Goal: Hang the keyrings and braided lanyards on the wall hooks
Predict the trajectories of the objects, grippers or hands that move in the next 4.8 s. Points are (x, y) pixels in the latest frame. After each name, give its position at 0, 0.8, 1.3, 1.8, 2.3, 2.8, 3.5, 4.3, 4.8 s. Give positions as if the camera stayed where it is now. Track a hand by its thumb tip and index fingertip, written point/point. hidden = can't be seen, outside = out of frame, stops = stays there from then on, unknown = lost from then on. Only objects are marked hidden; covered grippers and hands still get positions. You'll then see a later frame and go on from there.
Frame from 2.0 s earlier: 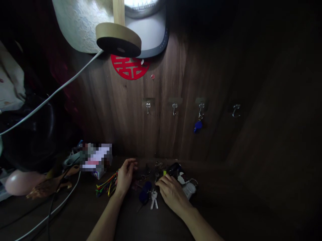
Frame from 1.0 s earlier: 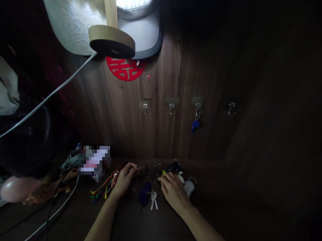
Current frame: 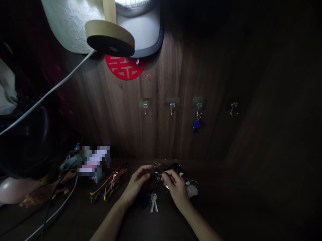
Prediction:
keyring with dark red tag: (155, 176) (156, 180) (164, 173) (191, 160) (205, 140) (201, 133) (200, 136) (196, 138) (195, 138)
left hand: (151, 175)/(153, 169) (156, 175)/(159, 185) (147, 169)/(150, 172) (141, 168)/(143, 171) (142, 168)/(144, 172) (142, 168)/(143, 172) (142, 168)/(143, 172) (141, 169)/(143, 172) (138, 168)/(141, 171)
right hand: (163, 175)/(162, 179) (158, 179)/(153, 176) (169, 168)/(166, 168) (191, 149)/(188, 149) (206, 123)/(202, 125) (199, 115)/(197, 118) (199, 125)/(198, 127) (194, 154)/(196, 152) (173, 178)/(169, 176)

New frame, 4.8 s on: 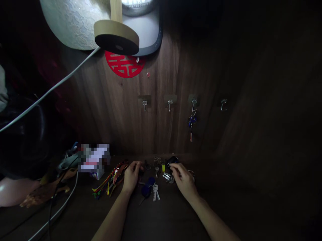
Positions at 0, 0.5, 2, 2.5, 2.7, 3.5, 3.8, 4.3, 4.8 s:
keyring with bright red tag: (146, 166) (146, 166) (158, 177) (177, 177) (183, 171) (200, 125) (199, 125) (197, 129) (193, 128)
left hand: (140, 162)/(142, 165) (140, 163)/(142, 165) (167, 166)/(164, 170) (155, 169)/(154, 165) (143, 174)/(143, 171) (149, 174)/(149, 176) (149, 175)/(150, 176) (149, 175)/(150, 177) (144, 174)/(147, 172)
right hand: (174, 169)/(169, 167) (169, 178)/(162, 178) (174, 171)/(170, 170) (191, 169)/(186, 172) (196, 164)/(190, 164) (202, 109)/(203, 112) (202, 113)/(200, 116) (204, 126)/(199, 126) (195, 146)/(192, 144)

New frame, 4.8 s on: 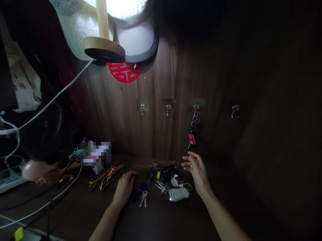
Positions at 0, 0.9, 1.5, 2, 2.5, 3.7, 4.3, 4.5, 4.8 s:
keyring with blue fobs and key: (138, 192) (138, 192) (139, 188) (141, 187) (138, 183) (156, 188) (154, 189) (157, 188) (167, 184)
left hand: (134, 176)/(138, 175) (139, 179)/(137, 189) (141, 188)/(138, 191) (141, 186)/(140, 189) (136, 173)/(137, 175) (156, 188)/(156, 183) (155, 189)/(154, 179) (154, 185)/(153, 177) (142, 174)/(141, 173)
right hand: (190, 155)/(189, 153) (174, 172)/(170, 167) (173, 173)/(168, 169) (171, 176)/(165, 171) (168, 179)/(161, 175) (162, 178)/(161, 183) (160, 181)/(158, 186) (161, 181)/(161, 185) (168, 175)/(168, 180)

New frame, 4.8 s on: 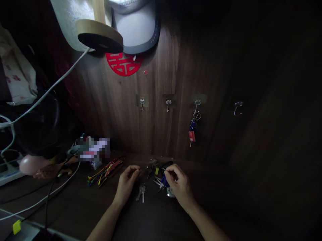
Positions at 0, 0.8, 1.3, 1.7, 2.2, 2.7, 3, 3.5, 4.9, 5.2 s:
keyring with blue fobs and key: (165, 181) (195, 139) (195, 124) stops
keyring with yellow tag: (157, 171) (157, 171) (157, 171) (157, 171) (157, 171) (157, 171) (157, 171) (157, 171) (161, 165) (157, 156)
left hand: (140, 170)/(140, 169) (141, 178)/(144, 180) (141, 178)/(144, 180) (141, 178)/(144, 180) (141, 178)/(144, 179) (141, 179)/(144, 180) (140, 177)/(144, 175) (151, 189)/(154, 176) (163, 157)/(165, 161) (159, 147)/(160, 149)
right hand: (167, 172)/(167, 177) (201, 131)/(200, 133) (200, 112)/(200, 114) (200, 115)/(200, 117) (199, 133)/(198, 130) (186, 156)/(184, 154) (176, 171)/(172, 167) (164, 185)/(158, 176) (178, 171)/(174, 171) (175, 173)/(170, 173)

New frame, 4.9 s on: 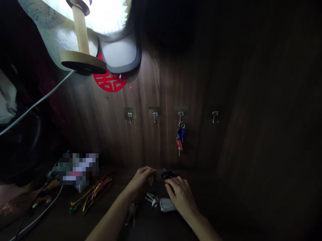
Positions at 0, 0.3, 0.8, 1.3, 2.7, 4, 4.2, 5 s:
keyring with yellow tag: (151, 179) (146, 169) (135, 141) (128, 125) (131, 130) stops
left hand: (153, 169)/(156, 174) (147, 159)/(148, 162) (134, 135)/(133, 135) (131, 124)/(128, 120) (127, 167)/(126, 164) (129, 183)/(131, 181) (130, 182)/(130, 184) (142, 181)/(140, 184)
right hand: (168, 183)/(164, 184) (166, 186)/(161, 187) (165, 188)/(159, 189) (164, 189)/(158, 189) (164, 189)/(159, 192) (163, 189)/(159, 192) (164, 189)/(159, 192) (152, 197)/(149, 186)

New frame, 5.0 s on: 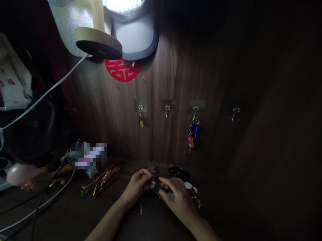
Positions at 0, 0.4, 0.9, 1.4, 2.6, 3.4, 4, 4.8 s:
small keyring with dark key: (152, 181) (155, 183) (160, 186) (155, 183) (137, 133) (138, 122) stops
left hand: (152, 174)/(149, 177) (153, 177)/(154, 180) (161, 189)/(163, 183) (155, 180)/(154, 183) (137, 129)/(136, 129) (141, 121)/(139, 116) (141, 134)/(139, 128) (135, 163)/(136, 158)
right hand: (161, 191)/(159, 180) (165, 184)/(161, 184) (167, 181)/(165, 181) (166, 180)/(164, 180) (164, 184)/(159, 183) (164, 187)/(158, 188) (164, 189)/(158, 191) (164, 192)/(158, 194)

